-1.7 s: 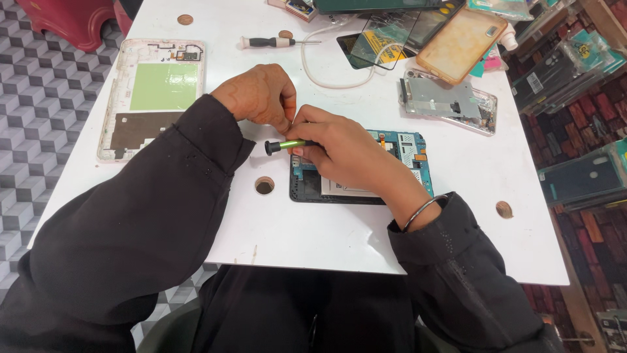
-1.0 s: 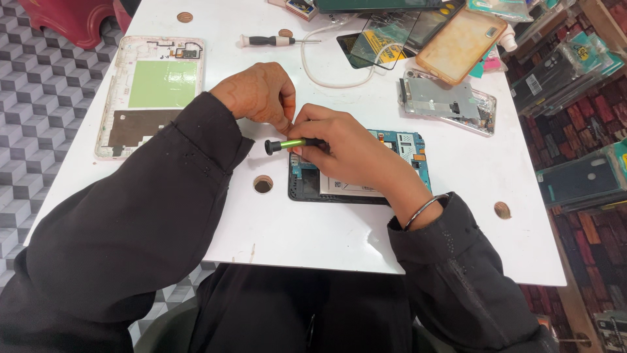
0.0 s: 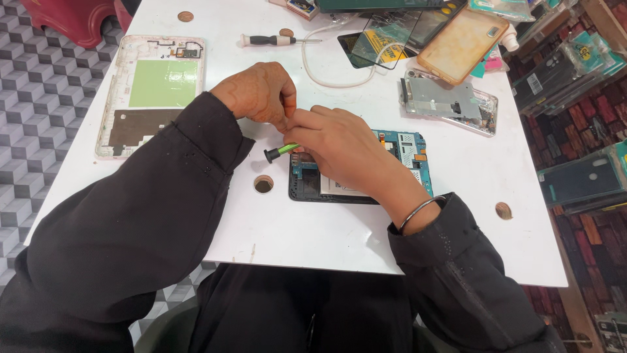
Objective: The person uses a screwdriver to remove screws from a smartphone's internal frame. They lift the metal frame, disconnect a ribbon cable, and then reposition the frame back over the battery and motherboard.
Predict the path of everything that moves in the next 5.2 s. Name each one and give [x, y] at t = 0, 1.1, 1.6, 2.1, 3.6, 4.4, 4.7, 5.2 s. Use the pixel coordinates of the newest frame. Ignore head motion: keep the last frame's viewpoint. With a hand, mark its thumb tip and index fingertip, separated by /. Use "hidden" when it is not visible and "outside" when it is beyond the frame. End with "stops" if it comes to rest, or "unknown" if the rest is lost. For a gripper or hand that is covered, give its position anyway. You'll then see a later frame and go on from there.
green and black screwdriver: [293, 146] [292, 148] [292, 149] [294, 148] [288, 147] [336, 100] [336, 88] [322, 97]
left hand: [284, 134]/[287, 118] [282, 134]/[286, 119] [284, 134]/[287, 118] [285, 135]/[287, 118] [282, 132]/[288, 117] [301, 143]/[289, 121] [299, 148]/[291, 122] [296, 151]/[289, 122]
right hand: [298, 154]/[288, 146] [300, 155]/[292, 146] [300, 156]/[292, 147] [298, 156]/[291, 146] [291, 158]/[289, 144] [315, 108]/[313, 102] [312, 104]/[358, 43] [306, 115]/[344, 57]

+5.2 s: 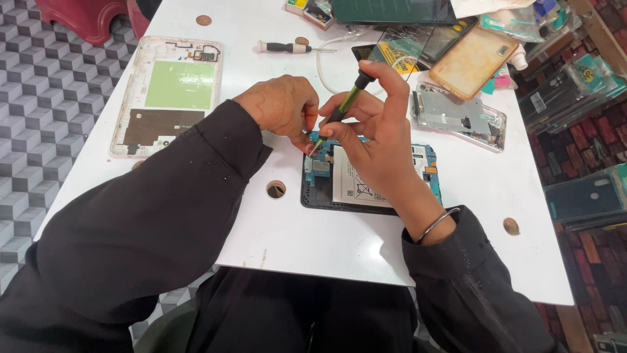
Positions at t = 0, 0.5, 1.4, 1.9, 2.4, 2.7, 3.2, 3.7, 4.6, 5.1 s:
green and black screwdriver: [342, 109] [337, 112] [320, 128] [324, 119] [316, 115] [315, 125] [318, 125] [319, 126] [318, 120] [317, 117]
left hand: [308, 159]/[302, 129] [309, 159]/[303, 130] [299, 149]/[300, 131] [304, 155]/[302, 126] [300, 154]/[301, 131] [300, 153]/[300, 129] [302, 155]/[300, 129] [297, 153]/[298, 128] [256, 98]/[254, 88] [258, 90]/[258, 85]
right hand: [325, 125]/[367, 72] [321, 131]/[357, 70] [323, 144]/[335, 98] [331, 128]/[343, 88] [319, 128]/[333, 86] [309, 138]/[329, 92] [309, 140]/[335, 92] [305, 144]/[335, 95] [310, 133]/[336, 95] [306, 130]/[331, 90]

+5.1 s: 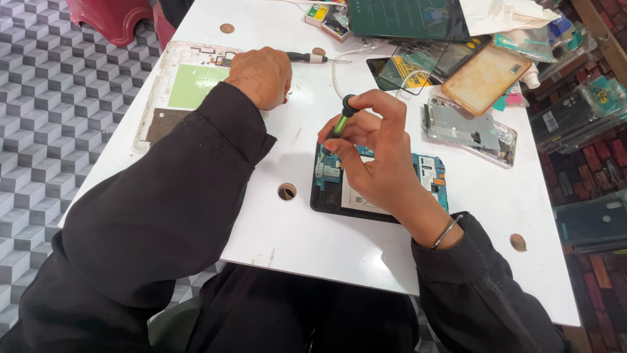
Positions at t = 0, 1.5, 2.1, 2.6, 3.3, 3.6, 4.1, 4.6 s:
green and black screwdriver: [338, 127] [338, 132] [333, 143] [331, 148] [379, 126] [380, 127] [394, 124] [389, 135]
left hand: [280, 99]/[280, 93] [308, 143]/[316, 148] [313, 139]/[317, 150] [318, 144]/[321, 149] [330, 133]/[332, 137] [348, 137]/[358, 135] [359, 117]/[360, 123] [342, 134]/[342, 139]
right hand: [327, 139]/[354, 102] [331, 142]/[357, 109] [327, 153]/[350, 125] [314, 166]/[352, 128] [364, 123]/[388, 86] [360, 124]/[379, 99] [366, 118]/[386, 104] [352, 130]/[367, 125]

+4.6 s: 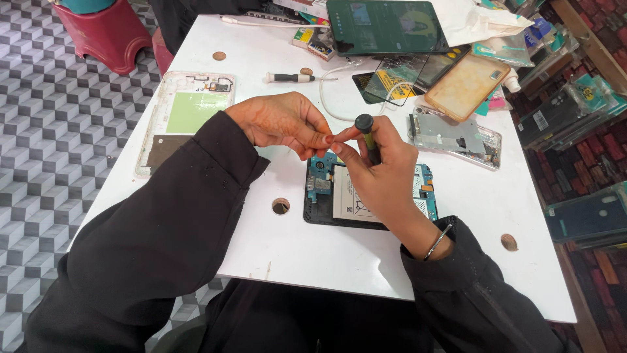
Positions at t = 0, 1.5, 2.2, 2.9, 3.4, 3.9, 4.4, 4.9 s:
green and black screwdriver: [370, 143] [369, 133] [372, 132] [367, 133] [350, 140] [336, 160] [334, 164] [335, 158]
left hand: [328, 144]/[330, 149] [343, 122]/[342, 133] [345, 125]/[344, 137] [333, 135]/[335, 131] [314, 163]/[308, 144] [306, 170]/[310, 148] [295, 157]/[312, 146] [305, 167]/[311, 147]
right hand: [335, 140]/[349, 135] [353, 128]/[365, 117] [354, 125]/[368, 114] [352, 125]/[370, 113] [332, 143]/[348, 122] [320, 166]/[326, 143] [314, 171]/[321, 152] [322, 166]/[318, 156]

